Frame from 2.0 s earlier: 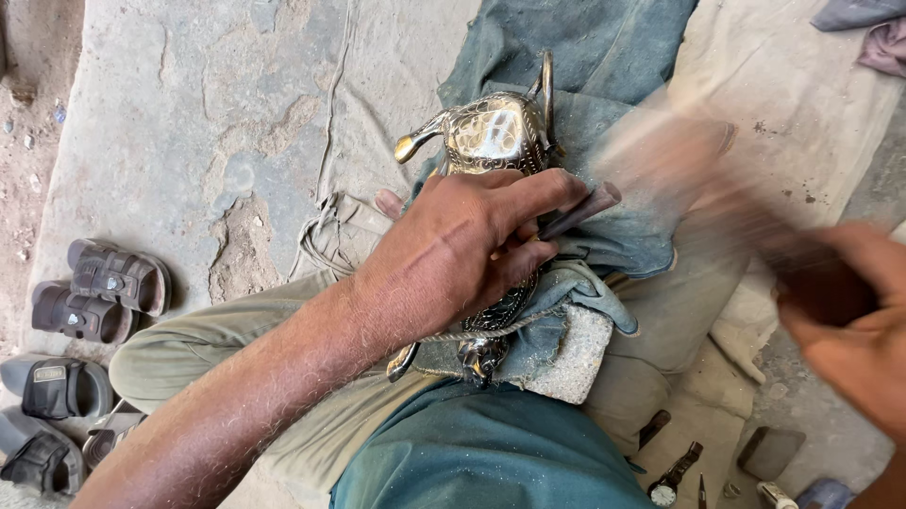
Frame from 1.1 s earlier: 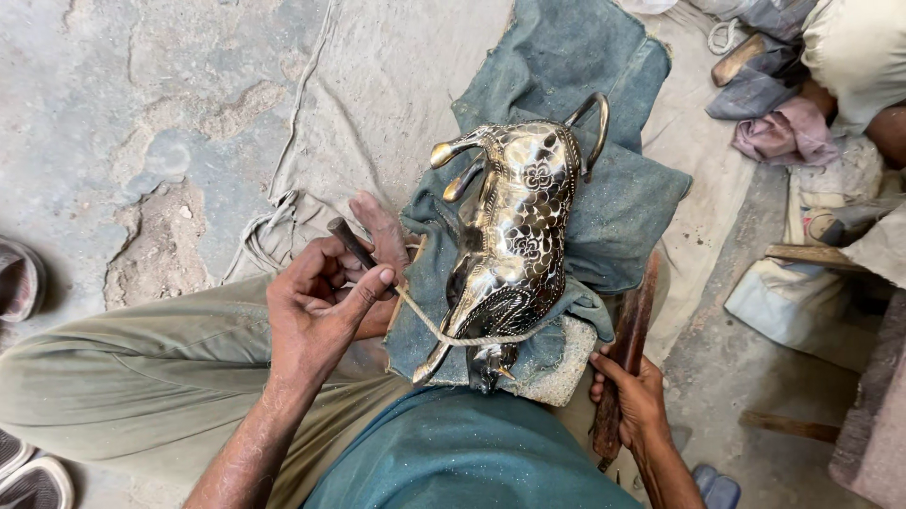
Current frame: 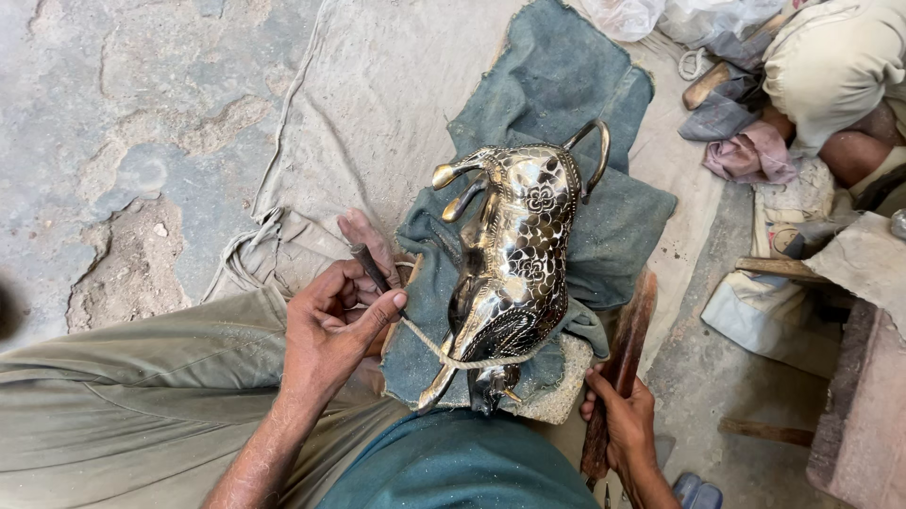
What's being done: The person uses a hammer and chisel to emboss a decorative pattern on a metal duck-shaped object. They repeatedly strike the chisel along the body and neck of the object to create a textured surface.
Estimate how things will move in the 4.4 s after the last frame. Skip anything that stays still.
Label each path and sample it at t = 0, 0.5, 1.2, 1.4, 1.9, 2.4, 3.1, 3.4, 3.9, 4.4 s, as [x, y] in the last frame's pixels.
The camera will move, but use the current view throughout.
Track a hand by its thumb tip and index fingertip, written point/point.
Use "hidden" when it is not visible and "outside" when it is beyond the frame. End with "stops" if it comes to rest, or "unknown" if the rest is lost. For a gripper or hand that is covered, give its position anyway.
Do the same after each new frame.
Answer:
metal chisel: [375, 273] [400, 235] [688, 160] [707, 181] [676, 191] [680, 178] [655, 169] [663, 179] [667, 176] [682, 164]
wooden mallet stick: [620, 375] [637, 367] [842, 354] [865, 345] [756, 243] [845, 179] [751, 253] [860, 262] [757, 268] [865, 252]
left hand: [398, 300]/[388, 285] [430, 257]/[417, 248] [673, 189]/[705, 131] [693, 207]/[730, 164] [661, 208]/[699, 170] [666, 196]/[700, 162] [653, 189]/[683, 152] [650, 203]/[679, 168] [655, 195]/[686, 161] [669, 190]/[710, 150]
right hand: [590, 376]/[592, 370] [608, 370]/[607, 370] [764, 364]/[803, 298] [772, 361]/[807, 316] [766, 322]/[799, 300] [753, 265]/[795, 239] [757, 291]/[783, 273] [769, 320]/[776, 303] [777, 330]/[782, 313] [840, 295]/[809, 291]

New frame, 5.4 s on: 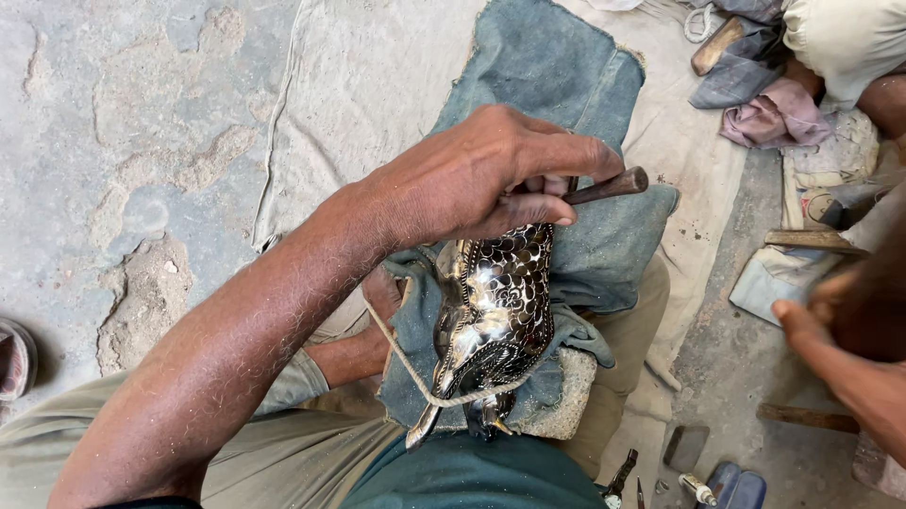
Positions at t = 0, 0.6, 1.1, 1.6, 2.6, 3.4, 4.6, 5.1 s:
metal chisel: [599, 189] [598, 175] [508, 57] [659, 187] [675, 198] [667, 188] [668, 180] [664, 170]
wooden mallet stick: [873, 290] [884, 231] [706, 288] [868, 346] [818, 172] [851, 198] [759, 208] [791, 193]
left hand: [587, 224]/[628, 168] [571, 209]/[614, 153] [529, 113]/[523, 52] [640, 227]/[674, 169] [667, 231]/[702, 171] [654, 221]/[677, 168] [653, 217]/[682, 159] [658, 212]/[670, 150]
right hand: [779, 322]/[799, 320] [775, 299]/[800, 287] [671, 333]/[685, 322] [795, 360]/[851, 313] [748, 253]/[774, 239] [773, 283]/[791, 280] [775, 268]/[809, 269] [781, 265]/[814, 250]

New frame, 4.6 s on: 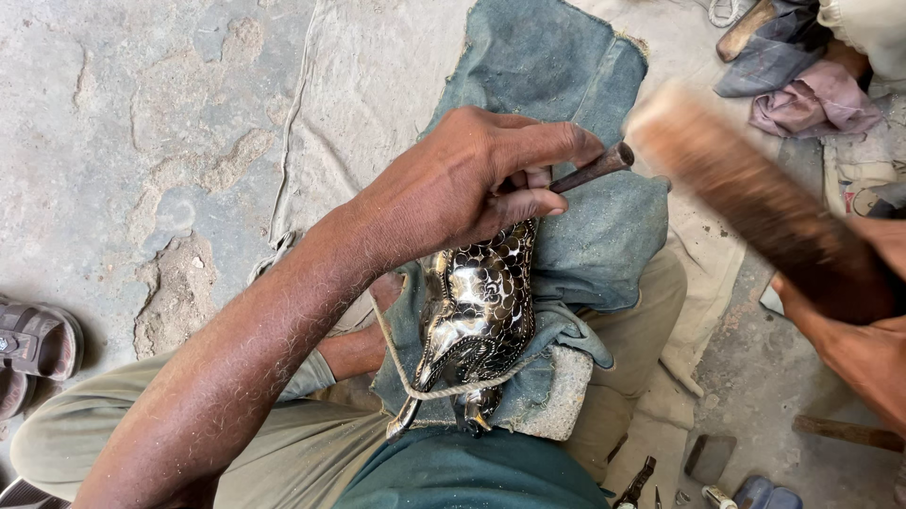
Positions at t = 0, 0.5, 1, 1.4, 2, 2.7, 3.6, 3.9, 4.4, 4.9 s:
metal chisel: [585, 173] [578, 162] [575, 159] [573, 154] [546, 124] [612, 215] [663, 221] [667, 221] [666, 220] [659, 216]
wooden mallet stick: [764, 205] [795, 187] [886, 209] [874, 170] [864, 302] [835, 284] [792, 266] [781, 262] [743, 260] [724, 246]
engraved brass animal figurine: [486, 279] [486, 279] [486, 279] [486, 279] [486, 279] [487, 296] [489, 302] [486, 285] stops
left hand: [571, 214]/[599, 148] [574, 209]/[584, 139] [566, 206]/[588, 132] [560, 205]/[582, 129] [548, 181]/[534, 138] [594, 247]/[613, 202] [633, 249]/[687, 197] [637, 252]/[698, 200] [637, 245]/[693, 199] [634, 241]/[670, 196]
right hand: [781, 273]/[825, 274] [782, 269]/[825, 251] [794, 264]/[826, 249] [813, 268]/[838, 259] [818, 246]/[838, 238] [780, 296]/[806, 247] [735, 334]/[762, 305] [734, 335]/[760, 312] [711, 322]/[736, 301] [704, 316]/[731, 300]

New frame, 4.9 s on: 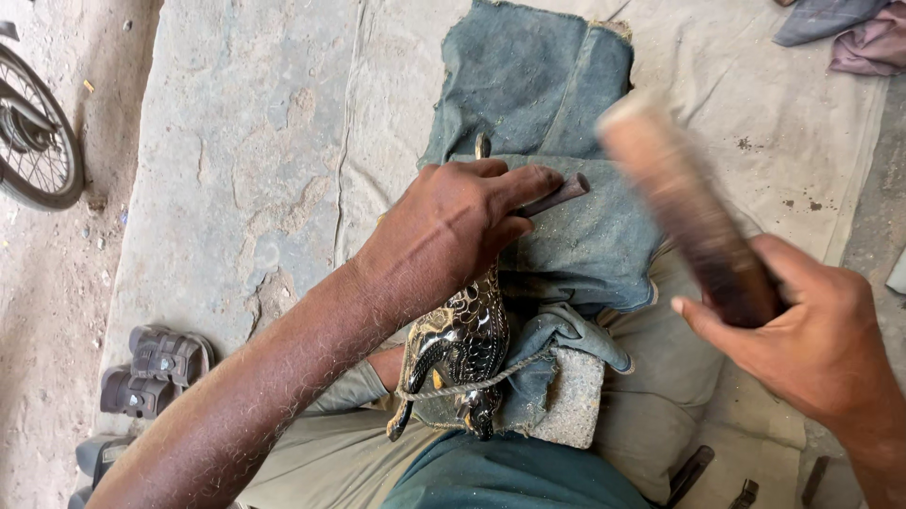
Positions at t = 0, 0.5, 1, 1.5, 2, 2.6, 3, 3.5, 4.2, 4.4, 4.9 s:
metal chisel: [549, 198] [546, 192] [542, 188] [535, 184] [522, 181] [510, 183] [497, 181] [493, 178] [485, 172] stops
wooden mallet stick: [694, 219] [739, 212] [675, 224] [677, 211] [753, 179] [740, 181] [736, 174] [656, 216] [750, 164] [763, 182] [659, 209]
left hand: [527, 229]/[556, 175] [528, 220]/[559, 169] [523, 218]/[548, 169] [523, 210]/[551, 161] [505, 207]/[529, 163] [494, 208]/[514, 165] [482, 208]/[502, 164] [484, 202]/[501, 159] [475, 198]/[493, 154] [474, 195]/[494, 151] [472, 191]/[491, 148]
right hand: [679, 306]/[713, 284] [694, 301]/[721, 276] [687, 301]/[711, 275] [682, 292]/[710, 271] [675, 279]/[704, 255] [668, 281]/[698, 259] [655, 279]/[677, 256] [670, 281]/[689, 246] [668, 265]/[688, 237] [677, 258]/[693, 243] [669, 264]/[683, 237]

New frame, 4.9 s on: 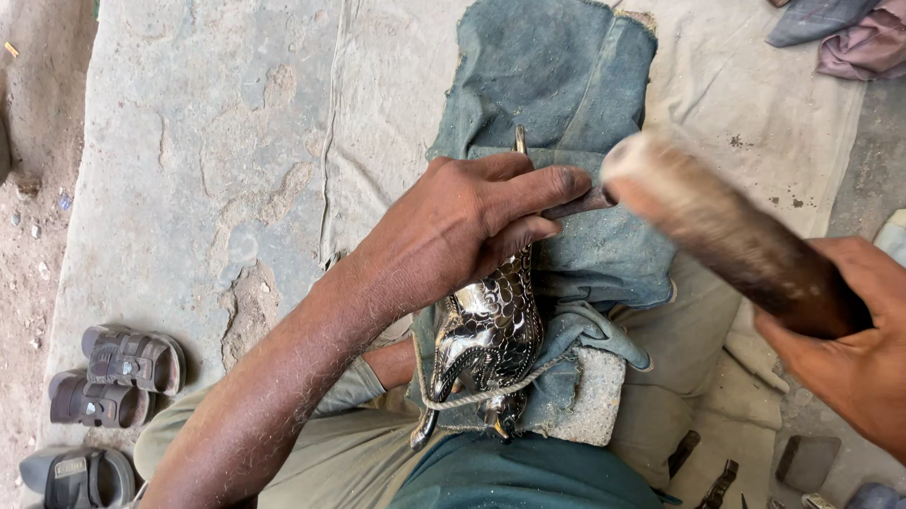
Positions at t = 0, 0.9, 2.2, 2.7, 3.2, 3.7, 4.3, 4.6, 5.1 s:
metal chisel: [573, 205] [575, 201] [567, 215] [563, 212] [426, 262] [319, 356] [358, 294] [389, 199] [441, 178]
wooden mallet stick: [739, 240] [800, 210] [857, 227] [900, 253] [751, 286] [691, 388] [689, 393] [695, 373] [727, 292]
left hand: [563, 227]/[592, 175] [562, 232]/[591, 170] [547, 245]/[576, 187] [544, 245]/[569, 183] [450, 302]/[435, 274] [324, 375]/[318, 357] [377, 320]/[365, 287] [412, 241]/[404, 203] [439, 213]/[441, 168]
right hand: [752, 303]/[771, 274] [760, 292]/[777, 276] [791, 312]/[810, 298] [796, 318]/[823, 282] [727, 348]/[757, 327] [656, 389]/[664, 386] [656, 392]/[664, 390] [665, 371]/[667, 372] [681, 332]/[702, 298]

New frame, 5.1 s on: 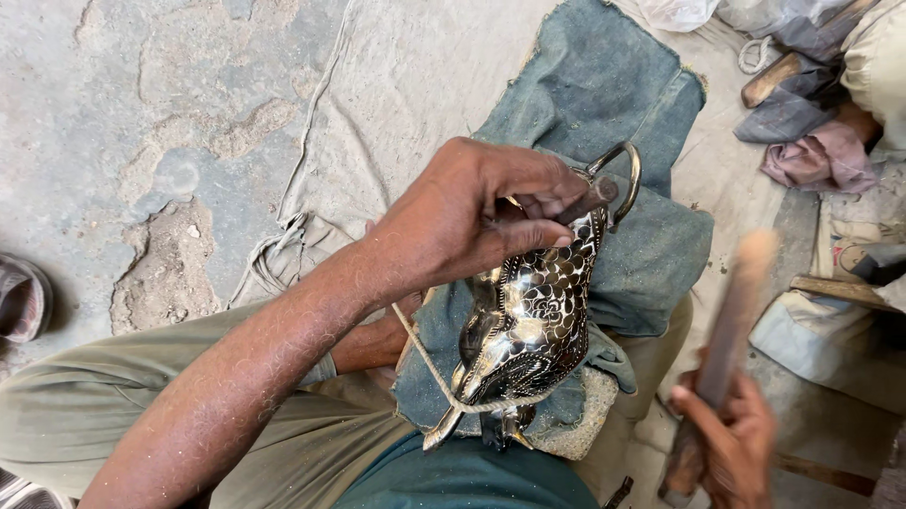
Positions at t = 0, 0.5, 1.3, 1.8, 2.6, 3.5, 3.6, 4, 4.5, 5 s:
metal chisel: [580, 206] [593, 175] [589, 147] [598, 147] [602, 141] [610, 137] [607, 136] [606, 133] [608, 131] [602, 121]
wooden mallet stick: [722, 361] [872, 274] [884, 228] [846, 304] [855, 101] [773, 157] [859, 123] [765, 162] [857, 141] [830, 238]
left hand: [566, 242]/[582, 196] [573, 214]/[599, 153] [573, 185]/[591, 128] [579, 182]/[598, 130] [586, 176]/[602, 127] [593, 174]/[609, 127] [593, 173]/[609, 124] [591, 170]/[606, 119] [589, 166]/[605, 119] [586, 159]/[596, 116]
right hand: [677, 389]/[694, 360] [786, 317]/[809, 288] [837, 240]/[813, 237] [816, 260]/[812, 260] [803, 255]/[800, 256] [800, 238]/[804, 229] [794, 229]/[788, 231] [797, 228]/[807, 220] [794, 244]/[790, 255] [811, 215]/[814, 199]

